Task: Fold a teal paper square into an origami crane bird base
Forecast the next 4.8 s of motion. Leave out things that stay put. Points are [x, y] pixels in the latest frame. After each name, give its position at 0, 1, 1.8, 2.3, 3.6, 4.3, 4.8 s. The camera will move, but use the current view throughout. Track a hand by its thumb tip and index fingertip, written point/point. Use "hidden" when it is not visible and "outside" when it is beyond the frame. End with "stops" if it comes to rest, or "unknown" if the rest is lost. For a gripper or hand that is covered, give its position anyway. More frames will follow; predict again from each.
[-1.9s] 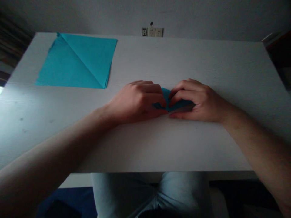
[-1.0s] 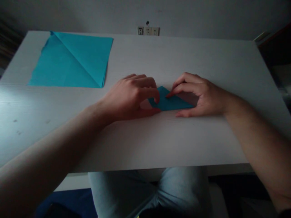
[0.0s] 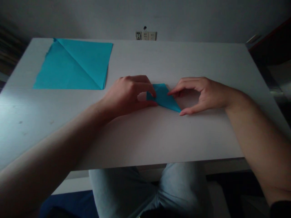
folded teal origami paper: [162, 96] [164, 97] [160, 94] [155, 94] [156, 94] [161, 96] [165, 85]
left hand: [152, 104]/[154, 98] [150, 94]/[154, 97] [149, 89]/[151, 94] [145, 88]/[146, 58] [147, 86]/[141, 69] [155, 93]/[140, 65] [166, 87]/[149, 91]
right hand: [178, 118]/[169, 99] [180, 103]/[176, 94] [167, 100]/[163, 92] [166, 102]/[151, 97] [167, 101]/[155, 87] [164, 94]/[171, 90] [168, 82]/[180, 73]

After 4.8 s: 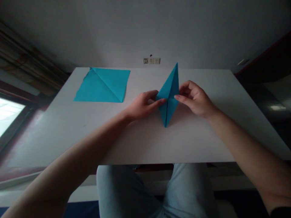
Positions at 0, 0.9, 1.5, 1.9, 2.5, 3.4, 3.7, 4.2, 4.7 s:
folded teal origami paper: [169, 99] [179, 98] [180, 97] [181, 89] [175, 96] [170, 99] [168, 98] [165, 102] [159, 111]
left hand: [169, 101]/[156, 104] [172, 126]/[179, 94] [173, 124]/[183, 95] [168, 136]/[177, 89] [174, 122]/[173, 98] [169, 101]/[160, 98] [171, 102]/[161, 89] [171, 107]/[163, 92] [160, 112]/[159, 92]
right hand: [171, 98]/[180, 92] [171, 113]/[172, 93] [171, 110]/[174, 95] [178, 91]/[176, 89] [174, 98]/[181, 81] [171, 101]/[176, 93] [170, 103]/[176, 82] [169, 105]/[169, 100] [171, 109]/[166, 106]

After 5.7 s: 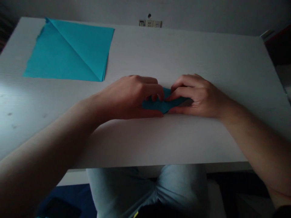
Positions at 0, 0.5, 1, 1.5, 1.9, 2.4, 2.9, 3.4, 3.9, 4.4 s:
folded teal origami paper: [165, 102] [165, 100] [166, 99] [167, 97] stops
left hand: [155, 112]/[161, 103] [154, 109]/[157, 109] [151, 107]/[155, 107] [157, 104]/[157, 105] [160, 103]/[160, 103] [164, 101]/[162, 102] [164, 97]/[163, 101] [157, 97]/[153, 102] [158, 96]/[153, 101] [159, 95]/[154, 100]
right hand: [167, 111]/[167, 105] [168, 110]/[169, 110] [170, 110]/[176, 109] [171, 106]/[175, 106] [171, 105]/[175, 106] [169, 102]/[175, 103] [173, 106]/[177, 103] [172, 103]/[176, 101] stops

